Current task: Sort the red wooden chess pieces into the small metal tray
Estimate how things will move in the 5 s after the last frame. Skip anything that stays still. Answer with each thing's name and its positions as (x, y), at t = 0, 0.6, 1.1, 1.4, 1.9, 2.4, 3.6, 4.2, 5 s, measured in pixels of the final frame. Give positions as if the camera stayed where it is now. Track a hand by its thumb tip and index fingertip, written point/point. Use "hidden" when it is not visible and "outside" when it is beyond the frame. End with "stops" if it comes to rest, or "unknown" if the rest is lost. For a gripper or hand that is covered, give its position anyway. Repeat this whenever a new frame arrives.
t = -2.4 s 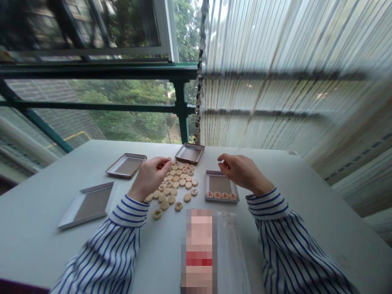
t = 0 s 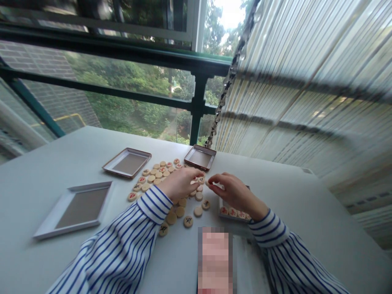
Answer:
round wooden chess piece with dark character: (208, 183) (208, 178) (208, 178) (207, 179) (208, 186) (208, 191) hidden hidden hidden
round wooden chess piece with red character: (171, 219) (171, 219) (171, 219) (171, 219) (171, 219) (171, 219) (171, 218) (171, 217) (177, 193)
left hand: (201, 183)/(207, 175) (209, 182)/(211, 175) (207, 183)/(210, 177) (205, 185)/(207, 177) (198, 184)/(202, 178) (193, 177)/(195, 172) (174, 222)/(174, 217) (173, 219)/(175, 216) (176, 197)/(179, 188)
right hand: (210, 186)/(208, 184) (211, 176)/(208, 178) (211, 182)/(206, 176) (209, 185)/(204, 179) (209, 190)/(207, 185) (209, 192)/(210, 189) (195, 207)/(191, 198) (195, 208)/(189, 199) (195, 203)/(189, 197)

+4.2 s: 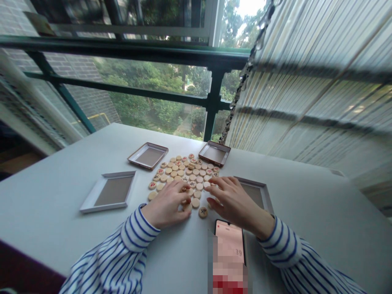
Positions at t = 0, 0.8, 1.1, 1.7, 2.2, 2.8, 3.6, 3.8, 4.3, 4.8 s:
round wooden chess piece with red character: (187, 207) (193, 185) (195, 187) (199, 191) (204, 192) (232, 174) (237, 175) (238, 176) (241, 181) (243, 187)
left hand: (189, 209)/(191, 206) (192, 188)/(195, 181) (193, 187)/(198, 184) (199, 188)/(203, 193) (203, 194)/(204, 185) (231, 174)/(228, 169) (239, 170)/(238, 170) (240, 172)/(239, 171) (234, 179)/(235, 175) (234, 204)/(232, 196)
right hand: (210, 200)/(204, 191) (210, 196)/(204, 189) (207, 196)/(201, 187) (205, 198)/(202, 191) (208, 199)/(205, 191) (243, 182)/(237, 176) (241, 178)/(236, 173) (241, 178)/(237, 174) (244, 184)/(241, 183) (244, 190)/(243, 192)

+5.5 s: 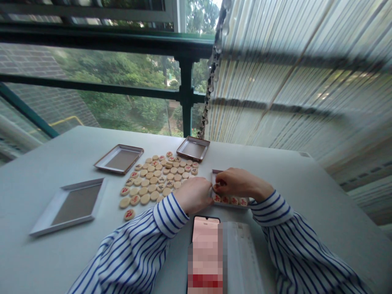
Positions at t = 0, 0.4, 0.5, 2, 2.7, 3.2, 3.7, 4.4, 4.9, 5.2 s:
left hand: (212, 200)/(208, 194) (212, 198)/(208, 194) (212, 198)/(209, 194) (212, 199)/(208, 194) (212, 199)/(208, 194) (207, 187)/(204, 177) (181, 167)/(179, 160) (127, 174)/(130, 174) (130, 185)/(134, 180) (133, 197)/(136, 191)
right hand: (218, 188)/(221, 189) (220, 190)/(220, 191) (220, 190)/(220, 191) (221, 191)/(220, 192) (220, 191)/(220, 191) (226, 178)/(226, 179) (224, 173)/(224, 173) (208, 171)/(204, 169) (183, 176)/(183, 176) (160, 187)/(163, 186)

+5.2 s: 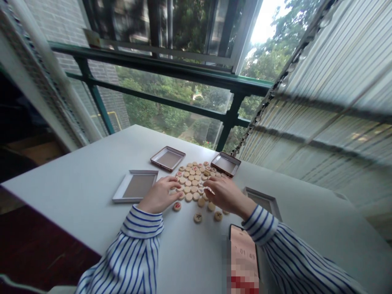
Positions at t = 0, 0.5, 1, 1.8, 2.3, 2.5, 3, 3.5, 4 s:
round wooden chess piece with red character: (185, 195) (185, 195) (183, 195) (187, 191) (204, 189) (215, 184) (238, 187) (254, 185) (258, 181)
left hand: (182, 193)/(182, 189) (177, 187)/(178, 183) (174, 183)/(176, 178) (175, 179)/(177, 174) (187, 179)/(188, 175) (197, 179)/(197, 176) (234, 184)/(235, 184) (253, 184)/(250, 182) (258, 179)/(255, 178)
right hand: (206, 190)/(205, 190) (185, 197)/(188, 195) (180, 197)/(184, 195) (185, 193)/(187, 191) (203, 190)/(203, 189) (214, 187)/(214, 185) (236, 193)/(236, 189) (253, 191)/(252, 183) (259, 188)/(257, 179)

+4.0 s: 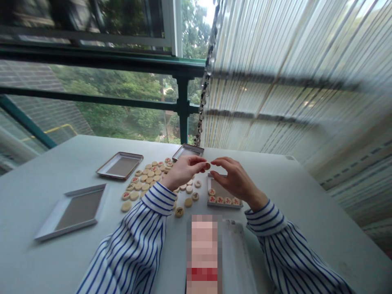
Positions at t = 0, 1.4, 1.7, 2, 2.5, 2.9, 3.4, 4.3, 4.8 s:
round wooden chess piece with red character: (208, 166) (212, 176) (212, 176) (214, 178) (220, 187) (219, 192) stops
left hand: (208, 164)/(209, 163) (215, 176)/(213, 177) (213, 175)/(214, 177) (212, 176)/(213, 176) (210, 179)/(211, 179) stops
right hand: (213, 173)/(210, 164) (213, 180)/(212, 178) (214, 180)/(211, 178) (217, 181)/(213, 180) (221, 190)/(223, 193) (220, 191)/(224, 195) (220, 192)/(223, 195) stops

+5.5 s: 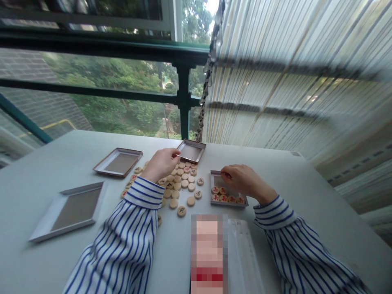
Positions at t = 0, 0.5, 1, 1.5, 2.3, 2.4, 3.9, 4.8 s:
round wooden chess piece with red character: (194, 172) (194, 172) (194, 172) (194, 172) (194, 168) (194, 167) (216, 171) (222, 178)
small square metal tray: (191, 151) (191, 151) (184, 150) stops
left hand: (180, 157)/(180, 154) (174, 157)/(174, 155) (172, 157)/(174, 154) (178, 159)/(180, 158) (184, 165)/(186, 161) (184, 165)/(186, 161) (214, 169)/(218, 171) (223, 177)/(224, 181)
right hand: (224, 176)/(223, 177) (202, 163)/(202, 160) (199, 158)/(197, 160) (197, 159)/(194, 156) (197, 168)/(193, 167) (197, 169)/(194, 167) (217, 177)/(216, 172) (226, 185)/(222, 180)

